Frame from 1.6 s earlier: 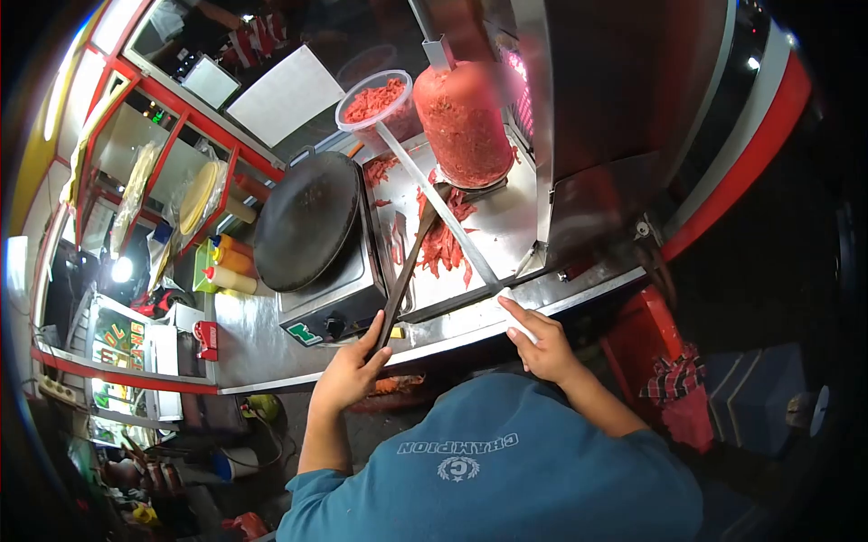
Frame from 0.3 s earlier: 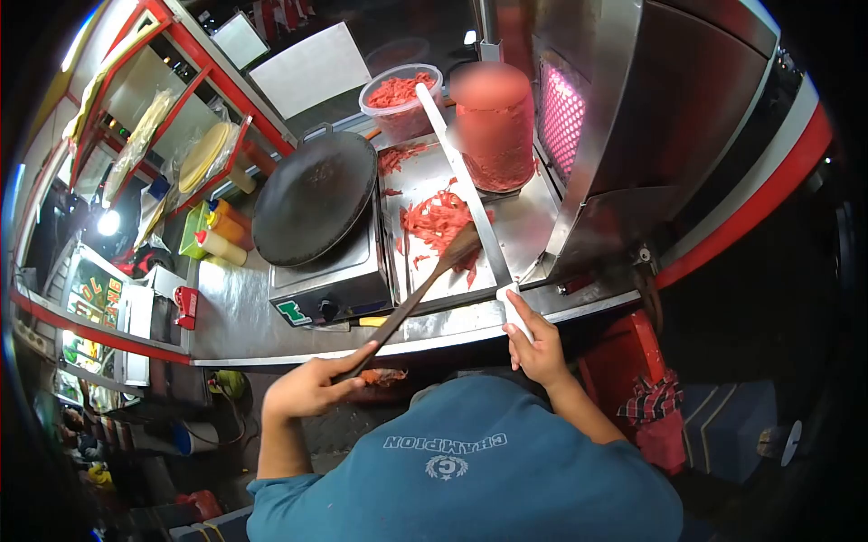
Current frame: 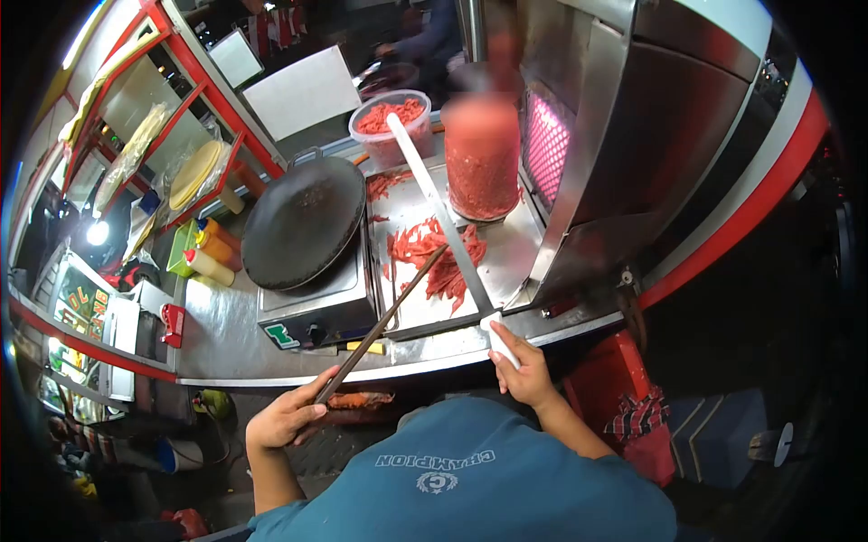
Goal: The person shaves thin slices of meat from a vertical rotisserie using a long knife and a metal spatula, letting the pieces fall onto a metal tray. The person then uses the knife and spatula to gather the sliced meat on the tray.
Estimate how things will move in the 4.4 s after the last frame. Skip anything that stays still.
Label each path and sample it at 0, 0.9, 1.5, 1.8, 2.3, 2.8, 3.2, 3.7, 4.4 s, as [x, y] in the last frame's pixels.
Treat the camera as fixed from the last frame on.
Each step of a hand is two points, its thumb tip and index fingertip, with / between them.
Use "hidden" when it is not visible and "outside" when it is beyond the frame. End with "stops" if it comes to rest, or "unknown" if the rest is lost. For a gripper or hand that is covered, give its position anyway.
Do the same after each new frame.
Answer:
long knife with white handle: [453, 237] [484, 182] [499, 235] [480, 200] [486, 224] [497, 261] [471, 246] [514, 236] [482, 213]
long dark spatula: [385, 320] [437, 274] [446, 256] [447, 256] [450, 250] [450, 258] [439, 272] [445, 264] [448, 255]
left hand: [330, 412]/[337, 368] [435, 371]/[423, 329] [457, 358]/[439, 315] [461, 347]/[440, 306] [466, 326]/[442, 288] [461, 303]/[447, 271] [430, 291]/[443, 325] [447, 370]/[436, 330] [457, 342]/[441, 302]
right hand: [494, 356]/[491, 323] [505, 313]/[506, 291] [520, 357]/[519, 338] [514, 327]/[512, 304] [521, 337]/[517, 315] [527, 363]/[523, 343] [498, 353]/[496, 324] [525, 355]/[524, 335] [511, 333]/[508, 310]

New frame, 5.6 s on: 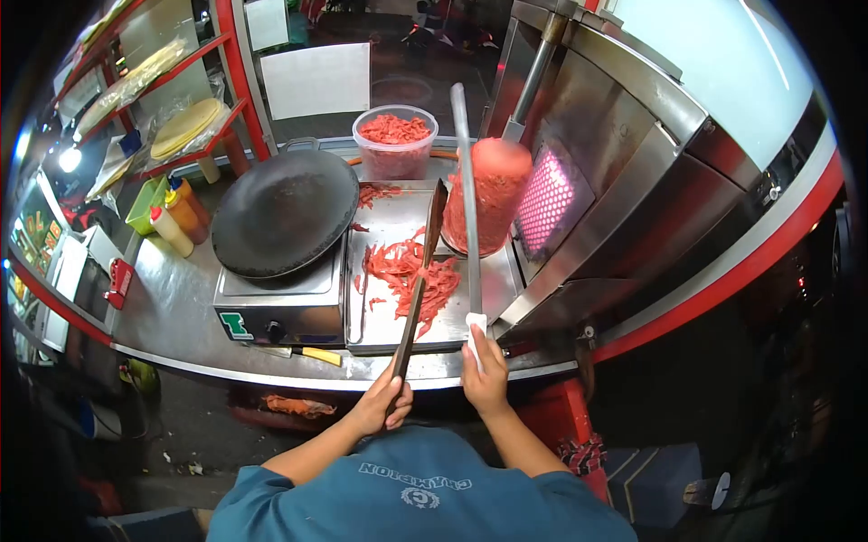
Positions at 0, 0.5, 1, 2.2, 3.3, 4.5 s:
long knife with white handle: [471, 224] [481, 238] [476, 270] [481, 218] [476, 292] [490, 246]
left hand: [400, 377]/[403, 346] [414, 389]/[404, 349] [426, 377]/[415, 336] [400, 391]/[400, 356] [427, 368]/[418, 329] [405, 394]/[401, 355]
right hand: [466, 351]/[470, 327] [482, 365]/[484, 345] [479, 388]/[483, 368] [474, 349]/[478, 326] [480, 407]/[482, 388] [480, 375]/[484, 356]

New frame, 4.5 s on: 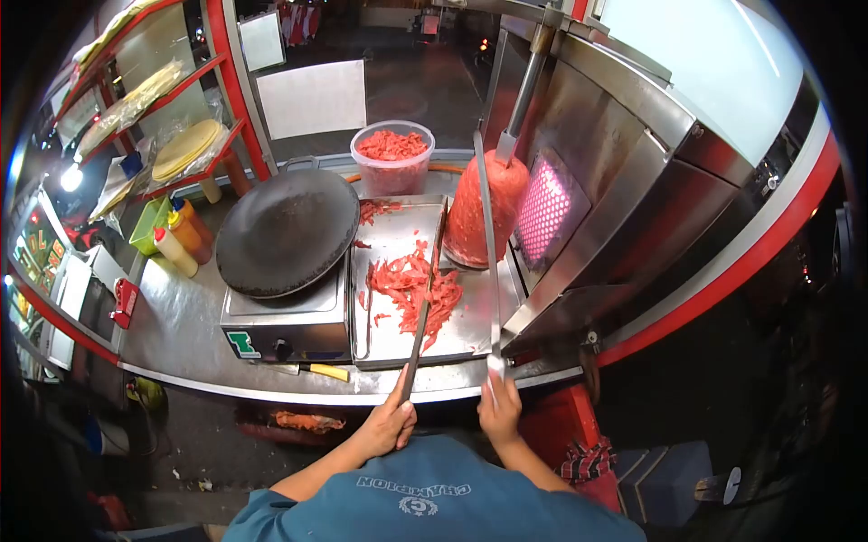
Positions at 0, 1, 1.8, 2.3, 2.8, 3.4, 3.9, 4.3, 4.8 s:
long knife with white handle: [491, 257] [477, 293] [499, 295] [486, 294] [475, 277] [453, 278] [489, 253] [484, 245] [484, 290]
left hand: [412, 407]/[407, 368] [435, 373]/[420, 335] [413, 414]/[402, 373] [424, 404]/[412, 362] [431, 390]/[418, 349] [415, 346]/[425, 371] [406, 410]/[402, 371] [418, 399]/[409, 359] [428, 382]/[415, 341]
right hand: [486, 385]/[489, 367] [487, 409]/[487, 392] [490, 410]/[494, 391] [488, 402]/[490, 386] [484, 391]/[485, 371] [465, 380]/[465, 352] [481, 383]/[484, 362] [485, 370]/[487, 350] [489, 400]/[489, 381]

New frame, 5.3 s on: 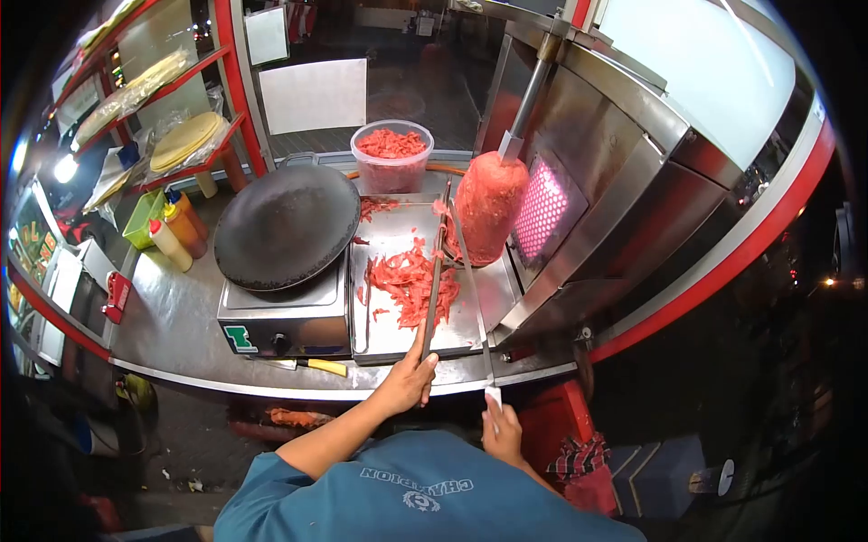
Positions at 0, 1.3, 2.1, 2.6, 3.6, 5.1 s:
long knife with white handle: [476, 301] [482, 290] [471, 282] [454, 291] [485, 272] [484, 235]
long dark spatula: [437, 278] [432, 297] [436, 280] [428, 290] [433, 292] [427, 300]
left hand: [437, 358]/[420, 320] [427, 394]/[413, 353] [435, 352]/[423, 318] [414, 338]/[432, 335] [429, 384]/[415, 345] [419, 396]/[410, 358]
right hand: [484, 415]/[486, 395] [480, 405]/[480, 389] [484, 390]/[485, 369] [466, 407]/[467, 381] [484, 387]/[487, 367] [481, 356]/[487, 334]

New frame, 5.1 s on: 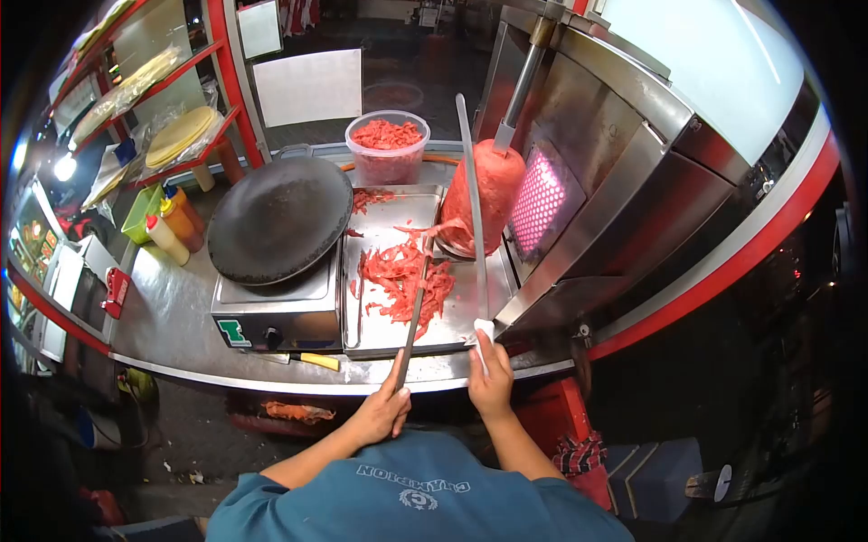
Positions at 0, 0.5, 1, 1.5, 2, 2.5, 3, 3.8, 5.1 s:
long knife with white handle: [477, 228] [479, 258] [472, 291] [469, 300] [453, 269] [479, 230] [469, 238] [453, 262] [464, 236]
long dark spatula: [419, 294] [425, 291] [427, 280] [427, 270] [416, 286] [421, 288] [425, 280] [426, 273] [424, 281]
left hand: [410, 392]/[401, 353] [419, 388]/[406, 347] [425, 367]/[412, 328] [424, 338]/[423, 312] [402, 368]/[409, 346] [408, 389]/[398, 349] [421, 371]/[408, 328] [423, 323]/[428, 305] [417, 378]/[404, 337]
right hand: [474, 353]/[479, 330] [477, 380]/[481, 360] [482, 403]/[482, 384] [481, 411]/[480, 391] [466, 392]/[466, 370] [481, 349]/[482, 331] [473, 358]/[474, 336] [473, 373]/[470, 345] [470, 355]/[471, 331]

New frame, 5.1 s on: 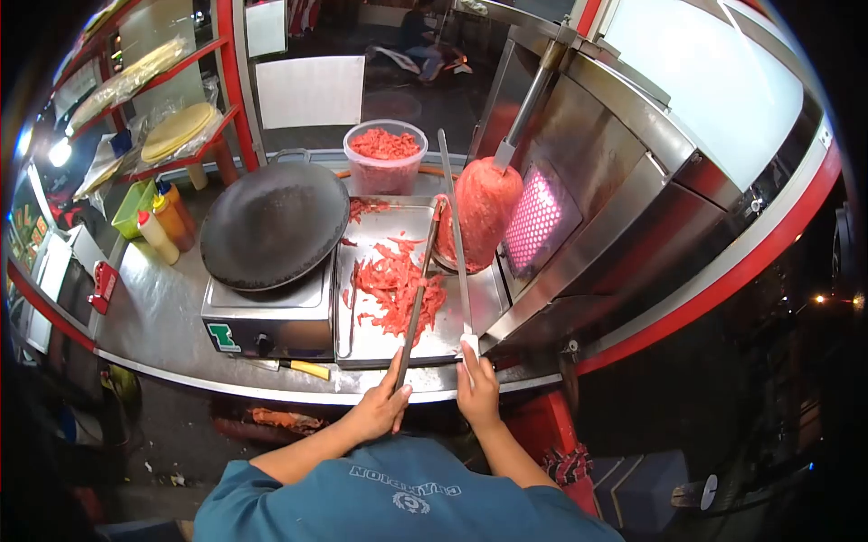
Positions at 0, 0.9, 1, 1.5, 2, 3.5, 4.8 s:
long knife with white handle: [460, 251] [441, 274] [441, 290] [477, 288] [469, 291] [473, 237] [452, 265]
long dark spatula: [419, 294] [417, 294] [410, 298] [407, 308] [415, 296] [408, 304] [421, 294]
left hand: [409, 390]/[397, 349] [403, 340]/[414, 351] [395, 345]/[412, 345] [386, 402]/[382, 363] [400, 391]/[392, 351] [391, 400]/[387, 363] [419, 371]/[405, 334]
right hand: [461, 367]/[464, 345] [449, 382]/[453, 350] [443, 403]/[447, 373] [464, 404]/[466, 389] [456, 411]/[461, 392] [461, 366]/[468, 343] [461, 380]/[462, 354]

